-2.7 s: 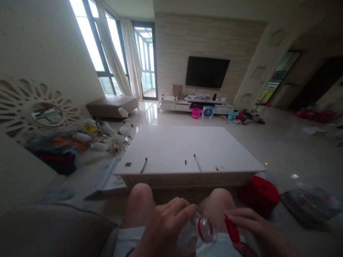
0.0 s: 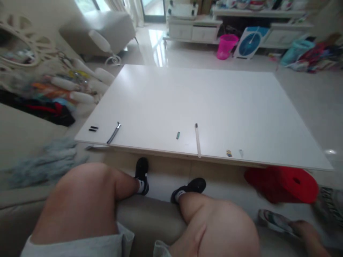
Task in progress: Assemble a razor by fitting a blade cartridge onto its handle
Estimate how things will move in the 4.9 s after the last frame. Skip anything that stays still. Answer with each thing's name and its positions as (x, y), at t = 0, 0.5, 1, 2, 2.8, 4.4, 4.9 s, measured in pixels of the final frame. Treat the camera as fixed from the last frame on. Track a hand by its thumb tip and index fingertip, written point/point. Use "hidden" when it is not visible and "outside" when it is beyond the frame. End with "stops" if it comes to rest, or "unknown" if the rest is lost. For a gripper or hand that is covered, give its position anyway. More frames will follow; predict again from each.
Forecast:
black and silver razor handle: (114, 133) (114, 133) (114, 133) hidden (150, 135) stops
small dark blade cartridge: (94, 127) (94, 127) (94, 127) (94, 127) (94, 127) (108, 123) (107, 124)

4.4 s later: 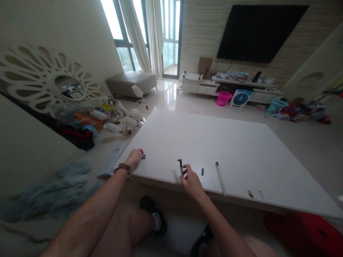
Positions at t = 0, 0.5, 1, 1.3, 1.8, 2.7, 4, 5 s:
black and silver razor handle: (181, 169) (181, 171) (181, 170) (181, 170) (183, 166) (191, 161) (197, 164) (178, 150)
small dark blade cartridge: (144, 156) (143, 157) (144, 153) (154, 149) (179, 155) (186, 153) (186, 158) (189, 164)
left hand: (143, 156)/(143, 155) (143, 158)/(142, 157) (142, 153)/(142, 153) (152, 148)/(153, 149) (179, 156)/(176, 155) (186, 153)/(186, 154) (193, 160)/(192, 158) (182, 148)/(183, 150)
right hand: (183, 177)/(182, 169) (182, 178)/(181, 170) (182, 178)/(181, 170) (182, 178)/(181, 170) (183, 171)/(184, 163) (188, 164)/(191, 158) unknown

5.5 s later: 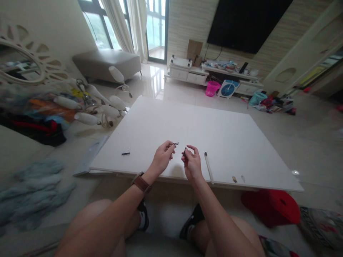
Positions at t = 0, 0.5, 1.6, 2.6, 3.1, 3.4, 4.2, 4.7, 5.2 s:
black and silver razor handle: (171, 146) (173, 149) (171, 150) (168, 152) (168, 149) (173, 150) (171, 159) (172, 157) (175, 161)
left hand: (175, 145)/(176, 149) (174, 144)/(177, 152) (183, 150)/(182, 148) (180, 147)/(178, 148) (180, 149)/(178, 148) (175, 146)/(177, 152) (174, 144)/(176, 153) (175, 148)/(180, 153) (181, 150)/(182, 159)

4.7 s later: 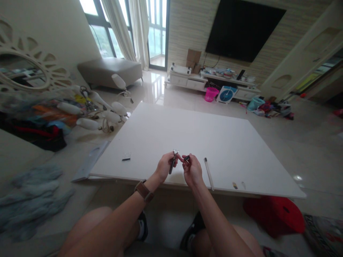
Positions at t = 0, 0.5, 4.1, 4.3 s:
black and silver razor handle: (173, 163) (176, 167) hidden (180, 180)
small dark blade cartridge: (186, 158) (185, 154) stops

